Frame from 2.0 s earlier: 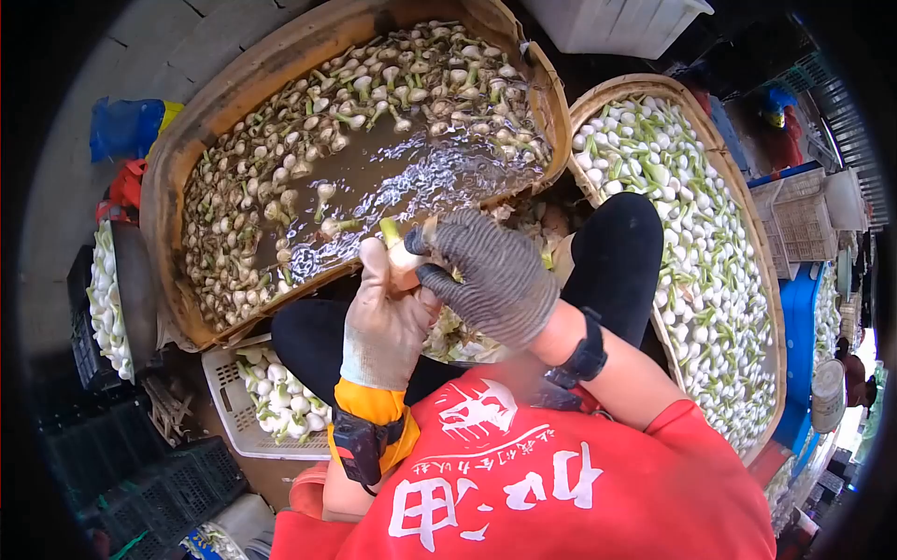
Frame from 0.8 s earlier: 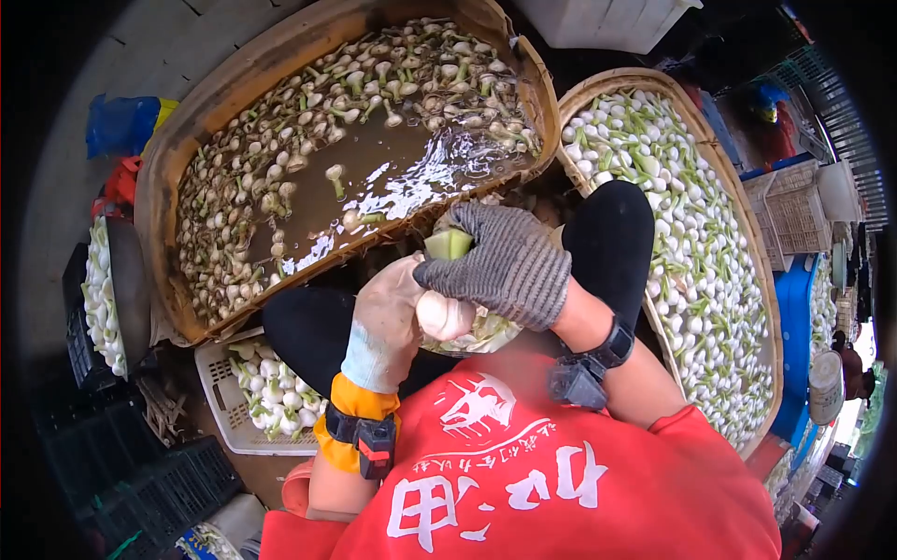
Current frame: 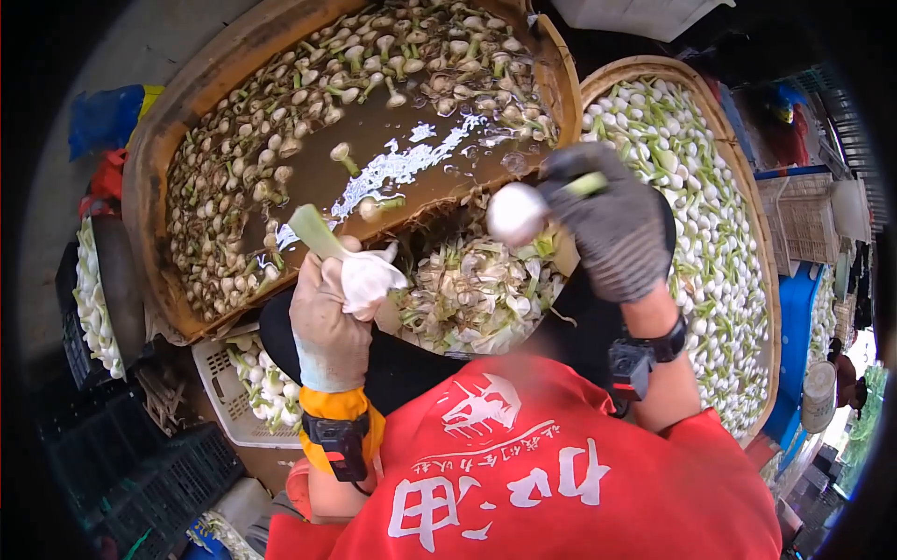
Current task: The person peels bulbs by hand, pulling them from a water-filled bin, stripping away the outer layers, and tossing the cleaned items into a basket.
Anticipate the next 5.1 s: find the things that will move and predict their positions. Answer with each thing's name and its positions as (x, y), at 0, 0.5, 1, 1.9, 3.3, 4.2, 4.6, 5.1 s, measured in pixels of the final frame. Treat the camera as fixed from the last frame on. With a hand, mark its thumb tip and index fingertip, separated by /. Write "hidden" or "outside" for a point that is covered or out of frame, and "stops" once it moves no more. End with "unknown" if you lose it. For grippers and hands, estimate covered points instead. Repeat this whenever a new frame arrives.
garlic bulb with green stem: (371, 209) (386, 196) (401, 172) (426, 316) (685, 144) hidden hidden hidden
garlic bulb with green stem: (341, 154) (341, 154) (341, 154) (341, 154) (341, 154) (387, 178) (413, 255) (433, 318)
left hand: (354, 259)/(377, 258) (389, 202)/(395, 183) (357, 150)/(426, 166) (394, 270)/(438, 282) (436, 289)/(441, 262) (371, 144)/(404, 144) (376, 226)/(417, 222) (404, 310)/(453, 283)
right hand: (555, 196)/(566, 168) (511, 211)/(519, 189) (460, 204)/(455, 180) (447, 297)/(439, 269) (673, 149)/(698, 143) (473, 221)/(469, 205) (445, 257)/(425, 226) (510, 193)/(510, 165)

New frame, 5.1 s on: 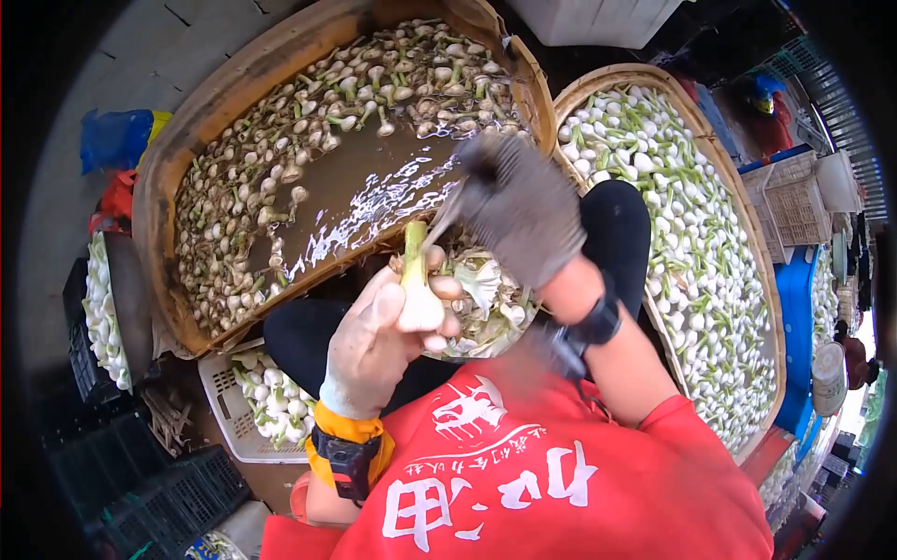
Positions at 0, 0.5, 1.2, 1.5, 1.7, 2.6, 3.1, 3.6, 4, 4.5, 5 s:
garlic bulb with green stem: (418, 301) (430, 333) (537, 192) hidden hidden hidden hidden hidden hidden hidden hidden
garlic bulb with green stem: hidden hidden hidden hidden hidden (397, 211) (415, 239) (403, 291) (406, 290) (420, 327) (441, 330)
left hand: (386, 279)/(431, 263) (411, 298)/(447, 304) (346, 283)/(368, 278) (385, 264)/(387, 239) (269, 221)/(277, 223) (373, 182)/(398, 170) (417, 222)/(378, 180) (362, 268)/(420, 251) (370, 272)/(421, 252) (380, 296)/(443, 292) (429, 304)/(463, 306)
right hand: (475, 181)/(472, 158) (449, 275)/(449, 254) (579, 189)/(594, 177) (556, 186)/(568, 164) (515, 218)/(522, 202) (425, 209)/(424, 189) (431, 244)/(436, 216) (519, 102)/(529, 86) (432, 319)/(424, 278) (514, 156)/(520, 134) (443, 284)/(446, 264)

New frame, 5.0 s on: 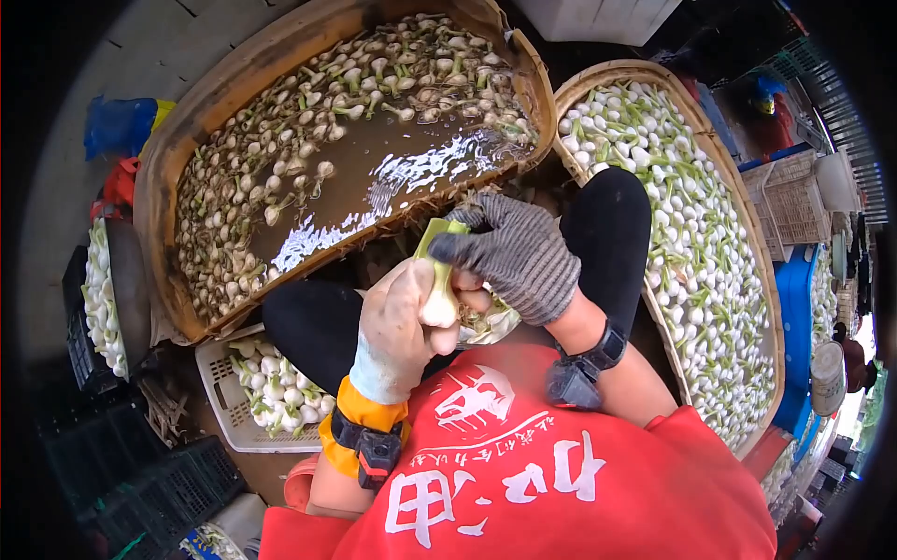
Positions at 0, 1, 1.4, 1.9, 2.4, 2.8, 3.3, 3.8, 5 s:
garlic bulb with green stem: hidden hidden (386, 159) (415, 197) (408, 211) (392, 262) (426, 288) (404, 245) hidden
left hand: (427, 272)/(461, 277) (323, 147)/(334, 156) (365, 135)/(393, 153) (387, 162)/(420, 196) (363, 194)/(409, 188) (353, 232)/(411, 220) (400, 254)/(432, 256) (326, 213)/(326, 200) (348, 150)/(376, 148)
right hand: (441, 254)/(445, 236) (481, 203)/(486, 178) (462, 201)/(465, 184) (431, 197)/(428, 172) (429, 207)/(435, 185) (474, 96)/(482, 76) (416, 244)/(438, 233) (437, 268)/(452, 251) (418, 197)/(411, 164)

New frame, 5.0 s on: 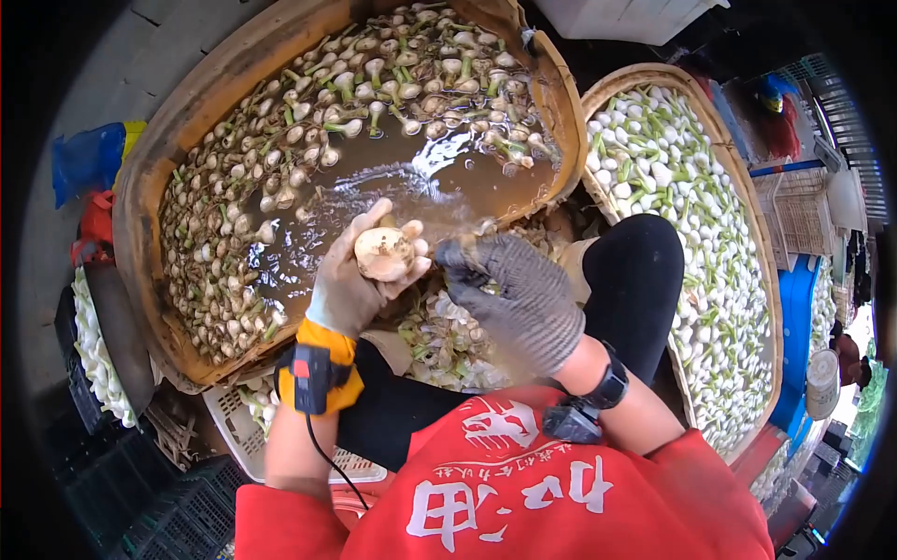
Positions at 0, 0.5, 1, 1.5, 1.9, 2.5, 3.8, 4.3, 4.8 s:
large garlic bulb with green stem: (384, 253) (444, 340) (435, 424) (500, 402) (506, 417) (527, 330) (219, 412) hidden hidden
small garlic bulb with green stem: hidden hidden hidden (323, 214) (323, 214) (323, 214) (323, 214) (323, 214) (409, 227)
left hand: (357, 217)/(391, 209) (409, 316)/(449, 292) (364, 384)/(475, 363) (500, 395)/(503, 376) (455, 375)/(469, 364) (510, 380)/(507, 383) (198, 407)/(196, 404) (316, 209)/(308, 210) (388, 201)/(425, 199)
right hand: (456, 295)/(446, 256) (454, 345)/(449, 307) (610, 230)/(616, 199) (480, 366)/(489, 324) (495, 405)/(502, 363) (559, 312)/(562, 284) (559, 280)/(530, 287) (495, 296)/(480, 286) (483, 275)/(481, 258)

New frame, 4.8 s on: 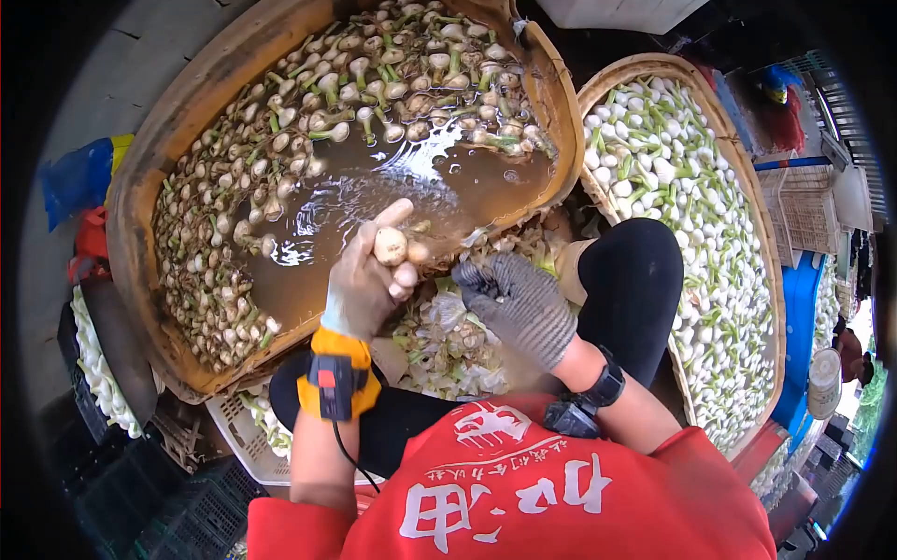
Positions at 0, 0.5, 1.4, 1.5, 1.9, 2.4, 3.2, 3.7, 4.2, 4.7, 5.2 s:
small garlic bulb with green stem: (391, 246) (427, 357) (462, 449) (469, 448) (476, 477) (491, 432) (301, 384) hidden hidden hidden hidden
garlic bulb with green stem: hidden hidden hidden hidden hidden hidden hidden hidden hidden (376, 224) (363, 278)
left hand: (367, 221)/(407, 214) (394, 348)/(425, 360) (467, 449)/(486, 440) (467, 447)/(488, 441) (469, 459)/(505, 451) (455, 404)/(459, 394) (308, 392)/(281, 362) (348, 525)/(348, 528) (218, 231)/(235, 243) (366, 201)/(375, 201) (376, 273)/(379, 267)
right hand: (469, 298)/(466, 279) (455, 366)/(444, 348) (482, 412)/(472, 388) (467, 423)/(469, 388) (479, 443)/(464, 429) (477, 437)/(480, 391) (526, 316)/(519, 303) (472, 333)/(474, 329) (472, 324)/(466, 304) (461, 324)/(458, 305) (505, 339)/(498, 323)

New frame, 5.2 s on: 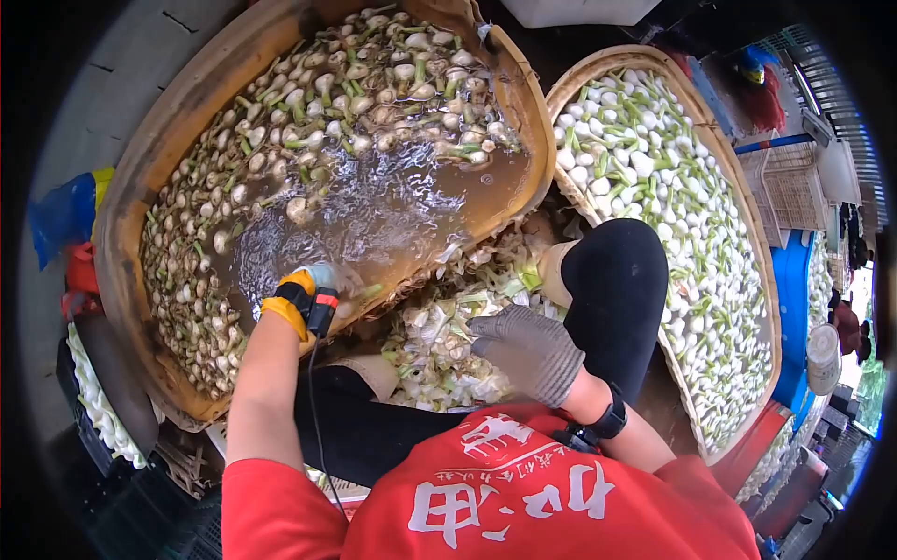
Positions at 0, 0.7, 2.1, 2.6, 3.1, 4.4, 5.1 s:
garlic bulb with green stem: (346, 298) (404, 378) (473, 456) (477, 387) hidden hidden hidden
large garlic bulb with brownish skin: (299, 210) (299, 210) (299, 210) (299, 210) (299, 210) (469, 216) (440, 351)
left hand: (358, 292)/(361, 286) (351, 364)/(417, 349) (459, 446)/(469, 417) (417, 396)/(404, 344) (203, 442)/(210, 441) (474, 206)/(473, 204) (386, 339)/(427, 316)
right hand: (484, 355)/(476, 339) (439, 378)/(430, 360) (446, 432)/(472, 391) (506, 394)/(521, 376) (458, 389)/(463, 365) (486, 362)/(476, 349) (469, 346)/(469, 337)

